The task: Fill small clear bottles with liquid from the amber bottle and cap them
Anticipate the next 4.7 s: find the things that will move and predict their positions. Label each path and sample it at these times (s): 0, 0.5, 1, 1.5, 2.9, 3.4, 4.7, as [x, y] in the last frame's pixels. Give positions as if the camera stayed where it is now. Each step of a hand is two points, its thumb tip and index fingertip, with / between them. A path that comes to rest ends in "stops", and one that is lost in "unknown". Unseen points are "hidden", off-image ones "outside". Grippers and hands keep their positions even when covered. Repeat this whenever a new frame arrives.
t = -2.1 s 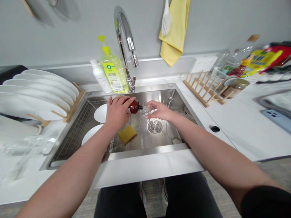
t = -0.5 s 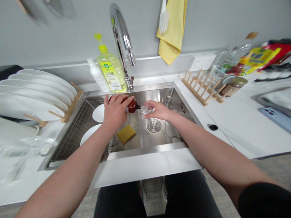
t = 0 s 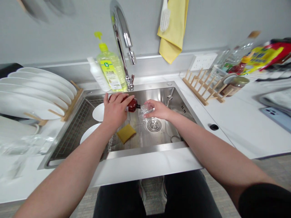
amber bottle: [126, 102] [126, 102] [125, 102] [125, 101] [123, 100] [122, 99] [120, 97]

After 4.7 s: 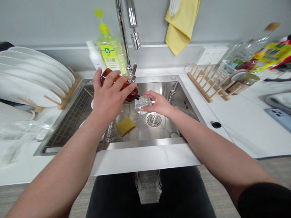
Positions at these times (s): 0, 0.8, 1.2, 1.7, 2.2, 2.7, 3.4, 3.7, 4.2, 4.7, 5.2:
amber bottle: [120, 86] [121, 84] [123, 75] [125, 71] [118, 94] [84, 134] [87, 137] [88, 136] [107, 205] outside [225, 212]
small clear square bottle: [143, 104] [144, 103] [143, 102] [144, 101] [143, 103] [154, 114] [175, 164] [172, 159] stops
left hand: [127, 95]/[135, 85] [130, 95]/[137, 87] [132, 88]/[145, 83] [139, 84]/[147, 83] [117, 103]/[123, 82] [91, 140]/[75, 129] [92, 145]/[79, 129] [93, 145]/[80, 129] outside/[91, 194] outside outside
right hand: [140, 110]/[142, 98] [140, 111]/[142, 97] [139, 109]/[142, 94] [140, 110]/[142, 93] [141, 112]/[142, 96] [151, 126]/[155, 106] [177, 188]/[176, 148] [175, 180]/[171, 139] outside/[198, 203] outside outside/[231, 186]

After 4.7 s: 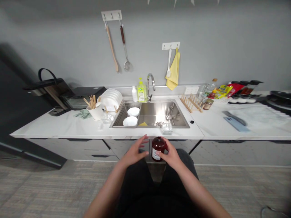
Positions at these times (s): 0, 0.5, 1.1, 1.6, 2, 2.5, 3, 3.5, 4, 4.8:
amber bottle: [158, 149] [185, 143] [206, 129] [210, 123] stops
clear pump cap: [100, 127] [100, 127] [102, 130] [95, 129] [118, 126] [153, 122] [160, 124] [166, 126] [164, 126] [163, 126]
left hand: [147, 151]/[146, 135] [104, 131]/[102, 131] [107, 129]/[103, 129] [104, 127]/[93, 127] unknown
right hand: [156, 152]/[159, 137] [181, 146]/[187, 134] [201, 130]/[212, 124] [203, 123]/[218, 118] [182, 133]/[184, 126] [165, 134]/[167, 122] stops

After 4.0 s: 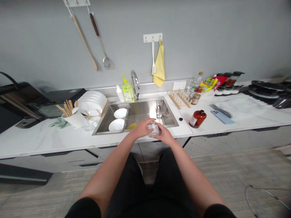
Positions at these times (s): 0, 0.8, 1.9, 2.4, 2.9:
left hand: [152, 129]/[156, 120] [154, 129]/[155, 120] [154, 129]/[154, 122] [153, 129]/[155, 123] [149, 129]/[149, 121]

